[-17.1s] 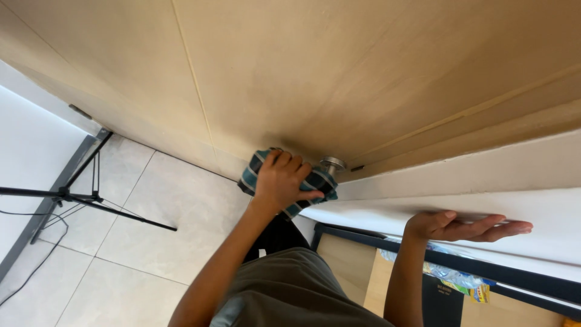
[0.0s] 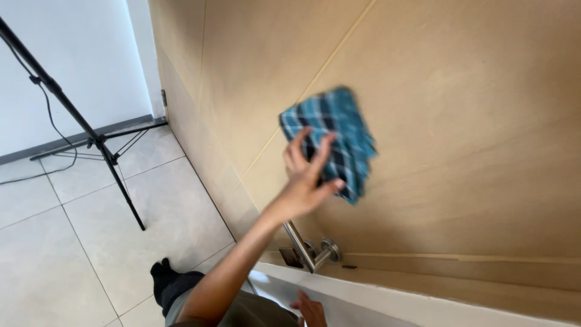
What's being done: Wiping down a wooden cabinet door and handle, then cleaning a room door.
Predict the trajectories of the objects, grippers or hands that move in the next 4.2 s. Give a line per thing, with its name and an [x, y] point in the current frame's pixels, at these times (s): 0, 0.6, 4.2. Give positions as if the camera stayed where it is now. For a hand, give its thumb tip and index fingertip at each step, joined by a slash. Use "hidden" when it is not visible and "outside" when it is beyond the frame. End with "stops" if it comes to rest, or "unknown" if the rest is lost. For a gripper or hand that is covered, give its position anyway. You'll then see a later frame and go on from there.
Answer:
blue plaid cloth: [330, 141] [272, 178] [281, 128]
left hand: [340, 185]/[331, 140] [281, 189]/[263, 169] [280, 134]/[280, 122]

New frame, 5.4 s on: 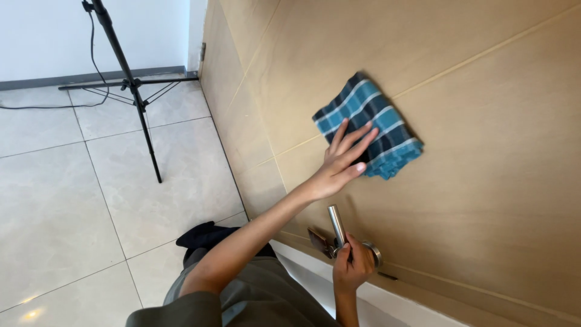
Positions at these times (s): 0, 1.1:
blue plaid cloth: [369, 125] [362, 81]
left hand: [359, 161]/[369, 131] [380, 136]/[378, 94]

